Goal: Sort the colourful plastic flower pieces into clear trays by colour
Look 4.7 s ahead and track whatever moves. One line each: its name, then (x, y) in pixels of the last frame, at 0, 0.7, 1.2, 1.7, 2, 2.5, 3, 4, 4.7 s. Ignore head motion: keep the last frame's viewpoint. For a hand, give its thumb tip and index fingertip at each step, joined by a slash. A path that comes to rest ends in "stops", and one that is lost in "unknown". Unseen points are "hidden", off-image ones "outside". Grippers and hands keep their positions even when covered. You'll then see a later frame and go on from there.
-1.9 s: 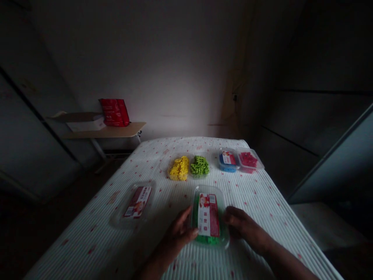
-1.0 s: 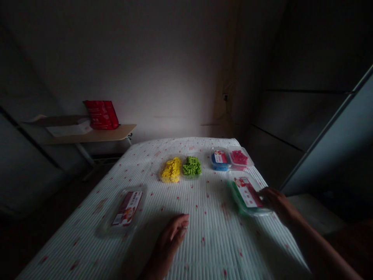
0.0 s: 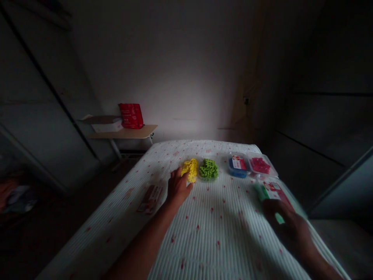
clear tray of yellow flowers: (189, 170) (186, 196) (192, 216) stops
clear lid with red and white label: (150, 199) (150, 199) (150, 199) (151, 199) (149, 199) (181, 206) (188, 209) (191, 209) (192, 209)
left hand: (190, 183)/(191, 174) (183, 216)/(185, 218) (155, 233)/(168, 207) (155, 212)/(147, 194) (151, 209)/(143, 192) (184, 231)/(176, 205) (185, 222)/(180, 202) (183, 188)/(184, 191) (184, 187)/(184, 189)
right hand: (269, 211)/(267, 211) (236, 221)/(235, 228) (236, 223)/(234, 226) (234, 222)/(235, 227) (234, 222)/(234, 227) (234, 222)/(234, 226) (232, 216)/(230, 218) (203, 187)/(209, 195) (204, 188)/(206, 195)

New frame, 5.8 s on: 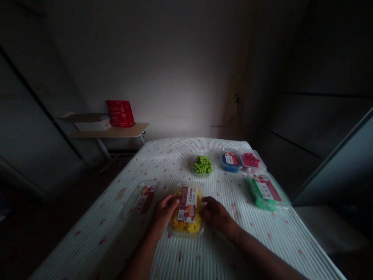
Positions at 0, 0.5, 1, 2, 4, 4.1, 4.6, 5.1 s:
clear tray of yellow flowers: (188, 212) (198, 210) (225, 200) (235, 191) stops
clear tray of lime green flowers: (202, 166) (202, 166) (202, 166) (202, 166) (202, 166) (202, 166) (202, 166) (186, 199)
clear lid with red and white label: (188, 205) (198, 205) (224, 194) (235, 185) stops
clear lid with red and white label: (143, 200) (143, 200) (143, 200) (143, 200) (158, 191) (169, 191) (184, 195) (184, 194)
left hand: (180, 199)/(179, 195) (184, 214)/(184, 206) (222, 217)/(206, 189) (213, 185)/(213, 174) (162, 211)/(152, 190) (173, 214)/(162, 191) (191, 218)/(183, 194) (174, 178)/(176, 179)
right hand: (201, 212)/(201, 204) (213, 209)/(212, 204) (291, 195)/(287, 194) (289, 197)/(287, 198) unknown

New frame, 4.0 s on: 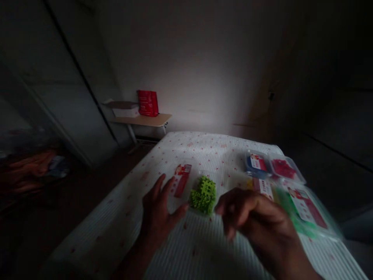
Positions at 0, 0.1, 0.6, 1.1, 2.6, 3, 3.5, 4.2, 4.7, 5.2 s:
clear lid with red and white label: (180, 181) (189, 184) (203, 191) stops
left hand: (181, 202)/(174, 180) (191, 207)/(183, 183) (208, 215)/(202, 189) (195, 171)/(196, 173) (198, 171)/(196, 175) (192, 178)/(191, 184) (185, 198)/(182, 207) unknown

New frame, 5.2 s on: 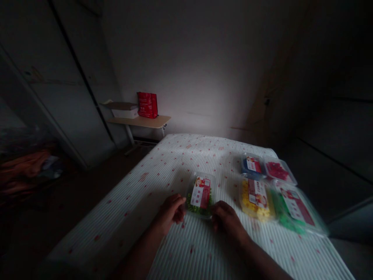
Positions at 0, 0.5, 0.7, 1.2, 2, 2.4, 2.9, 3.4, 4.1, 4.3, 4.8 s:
clear tray of lime green flowers: (200, 196) (228, 229) (274, 271) outside (301, 264) (293, 261) (245, 235) (206, 214) (176, 200) (175, 201) (148, 205)
clear lid with red and white label: (200, 192) (229, 221) (275, 262) (310, 275) (300, 258) (294, 257) (245, 230) (206, 208) (176, 195) (176, 196) (148, 201)
left hand: (185, 198)/(181, 206) (207, 242)/(200, 249) outside outside (236, 220)/(235, 224) (230, 219)/(231, 223) (229, 217)/(229, 221) (172, 182)/(176, 187) (166, 191)/(167, 185) (167, 192)/(165, 191) (138, 195)/(136, 192)
right hand: (213, 206)/(215, 213) (256, 251)/(257, 252) outside outside (333, 262)/(350, 279) (322, 252)/(330, 265) unknown

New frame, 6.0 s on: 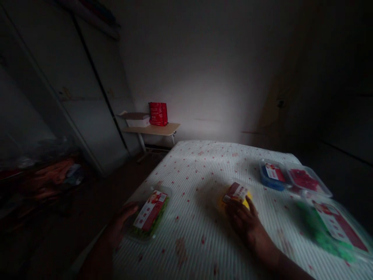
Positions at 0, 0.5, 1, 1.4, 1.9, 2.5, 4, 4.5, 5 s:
clear tray of yellow flowers: (236, 199) (184, 173) (178, 174) (173, 172) stops
clear lid with red and white label: (236, 194) (184, 169) (177, 169) (173, 168) stops
lidded clear tray of blue flowers: (274, 175) (274, 175) (274, 175) (274, 175) (270, 171) (237, 162) (188, 153) stops
lidded clear tray of pink flowers: (306, 181) (306, 181) (306, 181) (306, 181) (306, 181) (306, 181) (306, 181) (274, 173) (249, 166)
left hand: (140, 207)/(141, 204) (139, 205)/(141, 203) (138, 213)/(137, 199) (140, 200)/(141, 195) (138, 197)/(139, 194) (139, 194)/(142, 193) stops
right hand: (233, 219)/(221, 209) (183, 190)/(177, 177) (186, 180)/(182, 168) (184, 180)/(180, 165) (264, 174)/(260, 176) (236, 169)/(232, 169) (224, 150)/(224, 144) unknown

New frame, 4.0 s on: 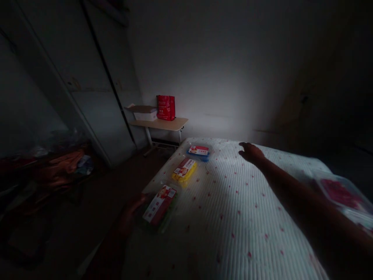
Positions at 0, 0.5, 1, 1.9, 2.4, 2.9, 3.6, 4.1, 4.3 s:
lidded clear tray of dark green flowers: (363, 226) (363, 226) (363, 226) (363, 226) (363, 226) outside (198, 228) (195, 221) (195, 221)
lidded clear tray of pink flowers: (343, 194) (300, 181) (269, 172) (211, 177) stops
left hand: (148, 198)/(152, 195) (148, 198)/(149, 193) (149, 198)/(150, 195) (149, 198)/(150, 196) (148, 200)/(148, 195) (148, 200)/(149, 195) (148, 200)/(147, 197) (141, 197)/(141, 198) (130, 195)/(136, 196)

